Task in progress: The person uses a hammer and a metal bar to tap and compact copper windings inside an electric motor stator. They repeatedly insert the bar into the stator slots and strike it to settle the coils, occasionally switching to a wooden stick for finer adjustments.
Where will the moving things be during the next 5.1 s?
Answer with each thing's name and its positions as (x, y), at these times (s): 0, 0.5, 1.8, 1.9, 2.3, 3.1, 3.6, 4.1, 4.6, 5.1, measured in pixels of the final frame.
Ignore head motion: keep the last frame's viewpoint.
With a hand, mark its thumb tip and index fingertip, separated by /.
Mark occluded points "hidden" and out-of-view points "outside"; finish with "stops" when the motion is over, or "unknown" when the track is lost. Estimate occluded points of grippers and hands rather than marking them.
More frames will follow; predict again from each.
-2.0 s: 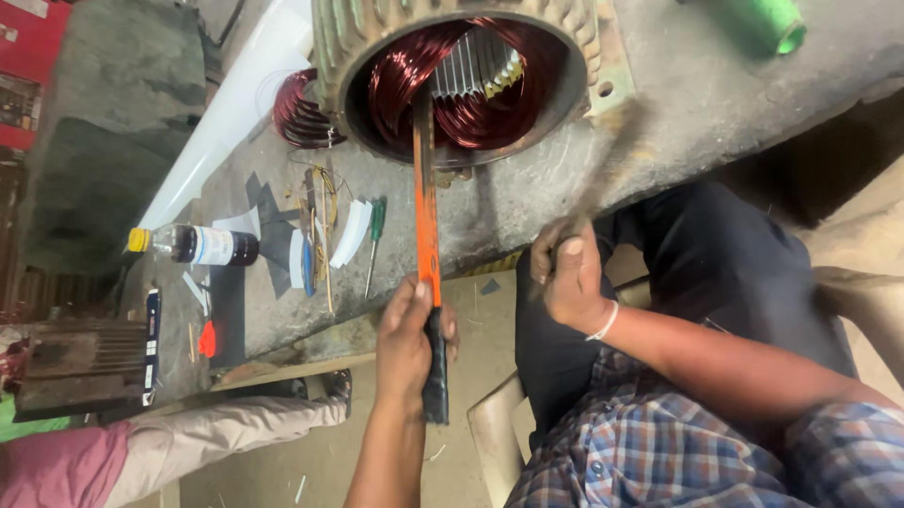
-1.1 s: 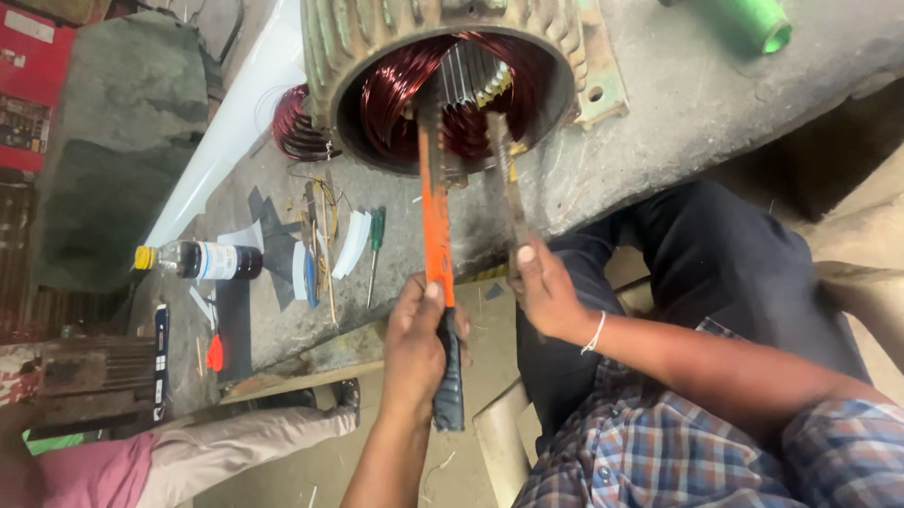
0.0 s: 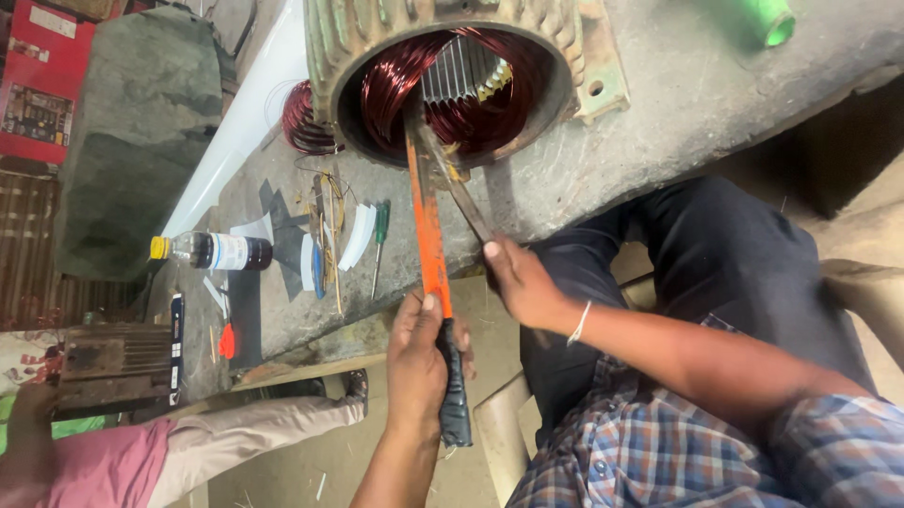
orange hacksaw blade with black taped handle: (429, 243) (418, 256) (416, 237) (415, 229) (417, 223) (427, 219) (425, 220) (440, 239) (442, 240) (421, 269)
rusty flat metal file: (466, 205) (453, 209) (513, 194) (542, 194) (542, 190) (469, 201) (461, 210) (504, 196) (586, 187) (549, 198)
left hand: (434, 297)/(451, 305) (417, 311)/(434, 321) (414, 296)/(428, 309) (412, 277)/(427, 289) (415, 266)/(432, 271) (423, 256)/(437, 266) (422, 258)/(437, 267) (442, 286)/(458, 297) (445, 292)/(461, 299) (419, 334)/(437, 337)
right hand: (499, 247)/(492, 242) (484, 248)/(475, 237) (524, 245)/(510, 245) (527, 237)/(507, 239) (528, 229)/(511, 238) (498, 242)/(489, 236) (494, 249)/(480, 240) (520, 242)/(508, 235) (555, 233)/(535, 243) (536, 237)/(520, 241)

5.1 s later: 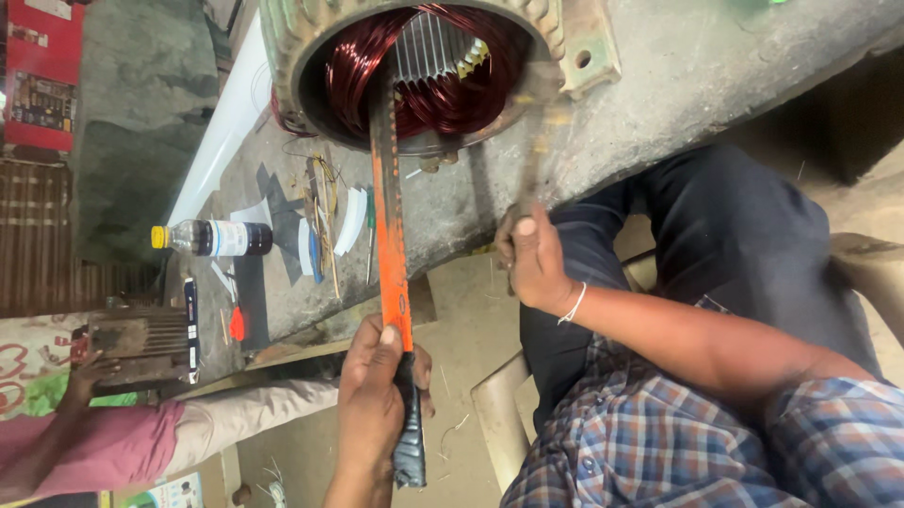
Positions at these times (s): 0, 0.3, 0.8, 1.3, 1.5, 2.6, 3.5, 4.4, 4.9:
orange hacksaw blade with black taped handle: (391, 261) (385, 279) (383, 276) (386, 199) (390, 198) (404, 216) (409, 219) (384, 279) (397, 288)
rusty flat metal file: (531, 176) (460, 198) (482, 194) (428, 185) (500, 176) (481, 180) (515, 185) (433, 191) (473, 187)
left hand: (390, 328)/(410, 330) (383, 345)/(405, 345) (381, 353)/(402, 346) (381, 244)/(402, 243) (388, 240)/(407, 242) (408, 270)/(426, 274) (411, 272)/(427, 272) (381, 357)/(396, 354) (397, 377)/(417, 374)
right hand: (518, 219)/(503, 223) (475, 237)/(467, 219) (496, 235)/(488, 224) (455, 215)/(452, 234) (492, 213)/(472, 220) (492, 227)/(475, 228) (488, 224)/(475, 230) (457, 236)/(443, 228) (484, 230)/(472, 218)

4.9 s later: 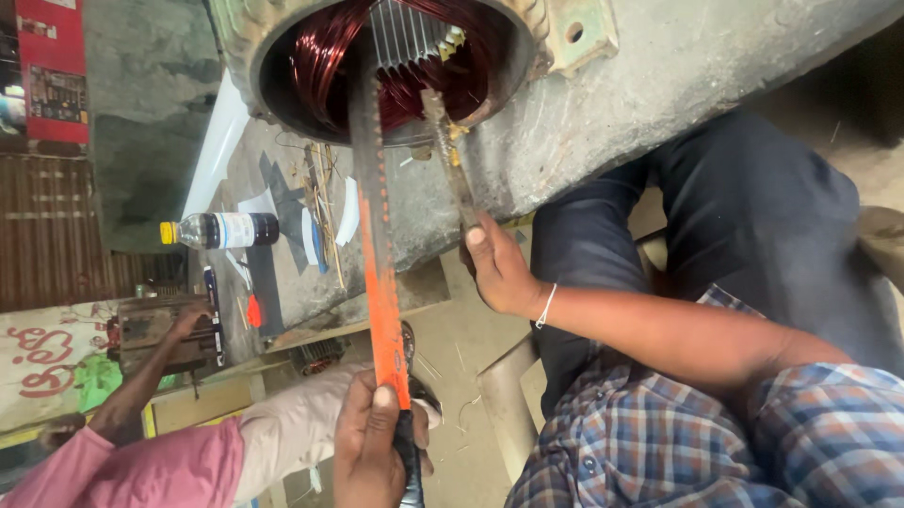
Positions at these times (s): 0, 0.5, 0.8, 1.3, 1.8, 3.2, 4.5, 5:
orange hacksaw blade with black taped handle: (381, 296) (371, 294) (365, 242) (365, 210) (366, 246) (360, 224) (373, 265) (372, 286)
rusty flat metal file: (459, 183) (459, 184) (468, 180) (448, 168) (406, 192) (399, 187) (450, 198) (452, 196)
left hand: (384, 389)/(406, 382) (373, 384)/(395, 381) (369, 308)/(387, 310) (364, 247)/(383, 246) (377, 310)/(392, 302) (366, 273)/(385, 271) (381, 346)/(399, 346) (375, 390)/(395, 383)
right hand: (471, 230)/(461, 215) (470, 234)/(467, 221) (467, 232)/(463, 209) (436, 225)/(428, 223) (444, 235)/(437, 226) (438, 225)/(426, 233) (477, 239)/(471, 231) (476, 241)/(472, 225)

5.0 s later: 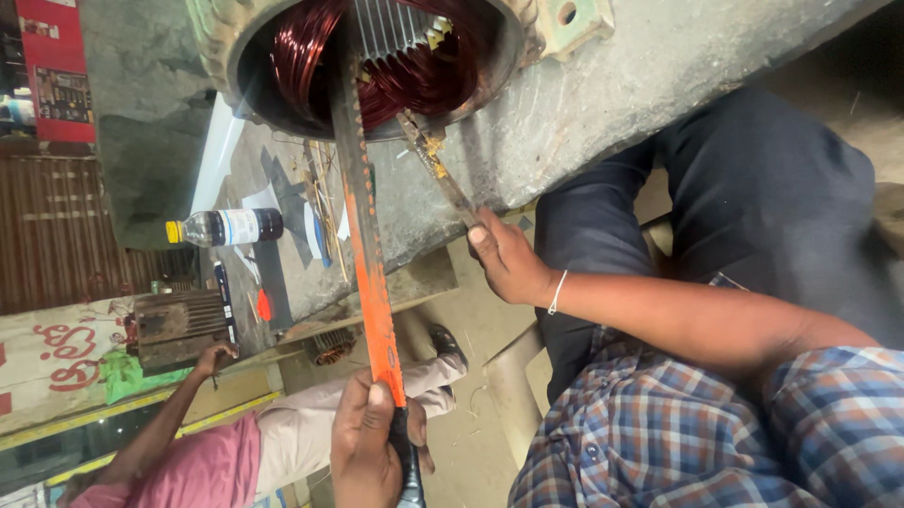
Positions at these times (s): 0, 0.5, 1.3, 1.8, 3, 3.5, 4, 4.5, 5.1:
orange hacksaw blade with black taped handle: (371, 282) (366, 274) (357, 174) (440, 276) (420, 189) stops
rusty flat metal file: (449, 186) (456, 186) (415, 156) (579, 147) (440, 179) stops
thin wooden stick: hidden hidden hidden hidden (329, 226) (392, 234) (680, 273) (530, 216) (494, 206)
left hand: (377, 387)/(397, 379) (373, 368)/(394, 367) (349, 215)/(372, 221) (400, 394)/(421, 395) (350, 258)/(350, 259) (450, 357)/(450, 345) (652, 393)/(642, 383) (573, 334)/(577, 316) (531, 323)/(533, 307)
right hand: (474, 233)/(470, 217) (480, 235)/(476, 215) (441, 207)/(430, 193) (532, 237)/(539, 231) (636, 252)/(629, 221) (676, 247)/(667, 225) (716, 277)/(693, 230) (489, 168)/(457, 109) (445, 132)/(425, 88)

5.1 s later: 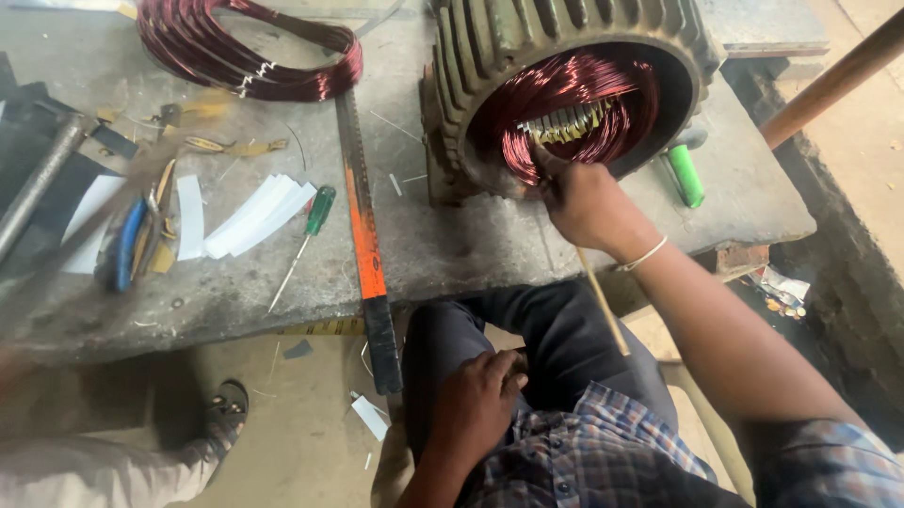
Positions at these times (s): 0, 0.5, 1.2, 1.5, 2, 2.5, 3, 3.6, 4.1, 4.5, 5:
orange hacksaw blade with black taped handle: (363, 233) (363, 233) (363, 233) (363, 233) (363, 233) (363, 233) (363, 233) (354, 221) (357, 276) (411, 366) (560, 253)
thin wooden stick: (579, 247) (568, 229) (551, 181) (542, 176) stops
round steel rod with flared head: (35, 190) (35, 190) (35, 190) (35, 190) (35, 190) (3, 174) (579, 342) (666, 330) (688, 343) (684, 331) (755, 262)
left hand: (525, 376)/(517, 363) (527, 382)/(518, 359) (520, 378)/(514, 360) (526, 352)/(523, 344) (80, 218)/(29, 210) outside (510, 397)/(469, 376) (370, 271)/(314, 259) (378, 340)/(375, 337) outside (570, 292)/(584, 309)
right hand: (547, 178)/(537, 140) (550, 198)/(547, 164) (525, 168)/(534, 135) (567, 287)/(570, 295) (509, 304)/(518, 293) (505, 298)/(513, 291) (528, 403)/(491, 339) (615, 304)/(614, 291) (617, 325)/(615, 313) (622, 321)/(622, 310) (744, 299)/(738, 302)

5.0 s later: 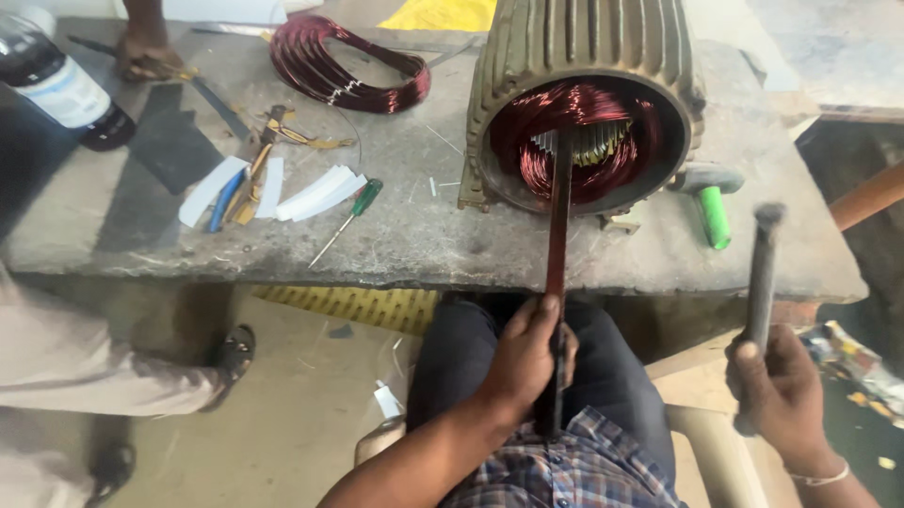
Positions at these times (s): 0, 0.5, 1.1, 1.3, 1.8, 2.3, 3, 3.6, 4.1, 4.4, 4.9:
orange hacksaw blade with black taped handle: (557, 268) (557, 258) (551, 258) (550, 254) (548, 239) (550, 233) (550, 271) (555, 239) (553, 273) (554, 237) (552, 261)
round steel rod with flared head: (759, 310) (712, 228) (688, 201) (685, 205) (802, 154) (828, 151) (634, 240) (637, 232) (631, 237) (799, 158) (790, 159)
left hand: (550, 298)/(565, 318) (547, 294)/(566, 323) (540, 294)/(554, 321) (542, 285)/(558, 313) (546, 268)/(559, 286) (545, 260)/(561, 277) (542, 309)/(559, 330) (547, 261)/(566, 285) (545, 311)/(562, 340) (547, 263)/(560, 290) (544, 302)/(561, 322)
right hand: (746, 348)/(743, 353) (745, 268)/(752, 238) (713, 235)/(717, 219) (670, 251)/(682, 250) (726, 218)/(719, 215) (779, 204)/(769, 213) (651, 264)/(664, 258) (662, 258)/(675, 257) (655, 266)/(669, 264) (762, 191)/(747, 215) (747, 210)/(727, 208)

